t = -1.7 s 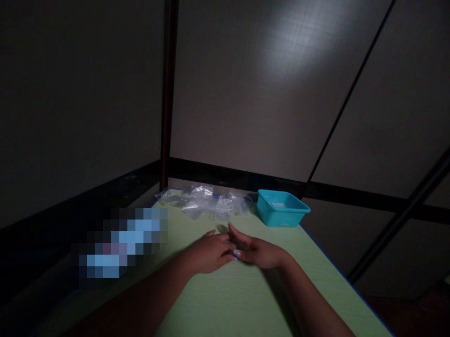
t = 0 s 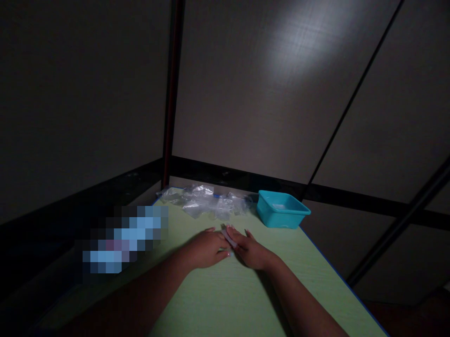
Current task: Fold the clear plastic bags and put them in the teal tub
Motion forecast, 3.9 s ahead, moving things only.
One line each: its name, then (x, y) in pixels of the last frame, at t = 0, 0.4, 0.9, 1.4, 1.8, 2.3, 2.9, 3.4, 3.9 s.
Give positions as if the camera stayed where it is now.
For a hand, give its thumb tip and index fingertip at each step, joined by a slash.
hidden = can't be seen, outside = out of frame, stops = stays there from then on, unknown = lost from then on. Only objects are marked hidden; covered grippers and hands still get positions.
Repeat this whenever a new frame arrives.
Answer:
left hand: (229, 255)/(236, 251) (227, 236)/(226, 241) (221, 232)/(220, 232) (216, 232)/(219, 225) (216, 231)/(219, 225) (215, 242)/(213, 234) (214, 238)/(215, 236) (215, 236)/(213, 232) (217, 239)/(214, 219)

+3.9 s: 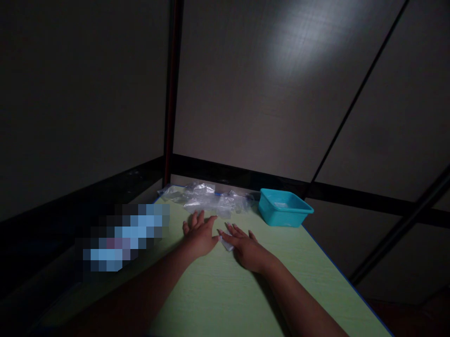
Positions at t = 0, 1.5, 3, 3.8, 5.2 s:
left hand: (218, 237)/(215, 218) (221, 235)/(228, 220) unknown
right hand: (240, 253)/(221, 231) (232, 250)/(228, 256) (246, 220)/(239, 228) (248, 258)/(241, 254) (247, 250)/(239, 245)

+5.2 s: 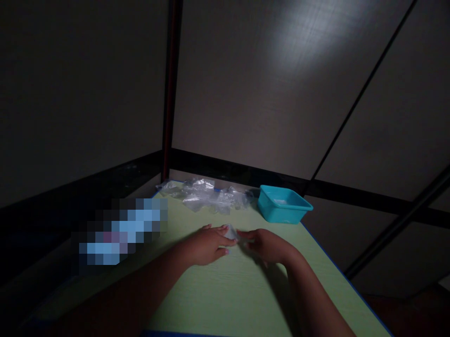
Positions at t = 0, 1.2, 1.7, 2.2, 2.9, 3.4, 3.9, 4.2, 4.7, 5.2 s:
left hand: (226, 252)/(238, 242) (228, 257)/(234, 245) (226, 232)/(230, 228) (221, 243)/(225, 231) (226, 253)/(229, 233) (227, 253)/(229, 230) (230, 252)/(228, 231) (230, 251)/(229, 231) (224, 232)/(234, 227) (229, 234)/(231, 229)
right hand: (246, 245)/(238, 241) (231, 234)/(227, 220) (227, 240)/(227, 220) (240, 223)/(242, 228) (254, 212)/(244, 217) (250, 215)/(240, 221) (242, 224)/(236, 219) (236, 230)/(235, 239) (237, 231)/(237, 241) (239, 230)/(240, 236)

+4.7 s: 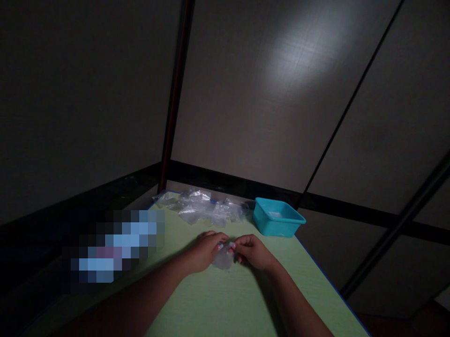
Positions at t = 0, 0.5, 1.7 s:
left hand: (219, 246)/(229, 241) (224, 248)/(226, 242) (225, 238)/(222, 241)

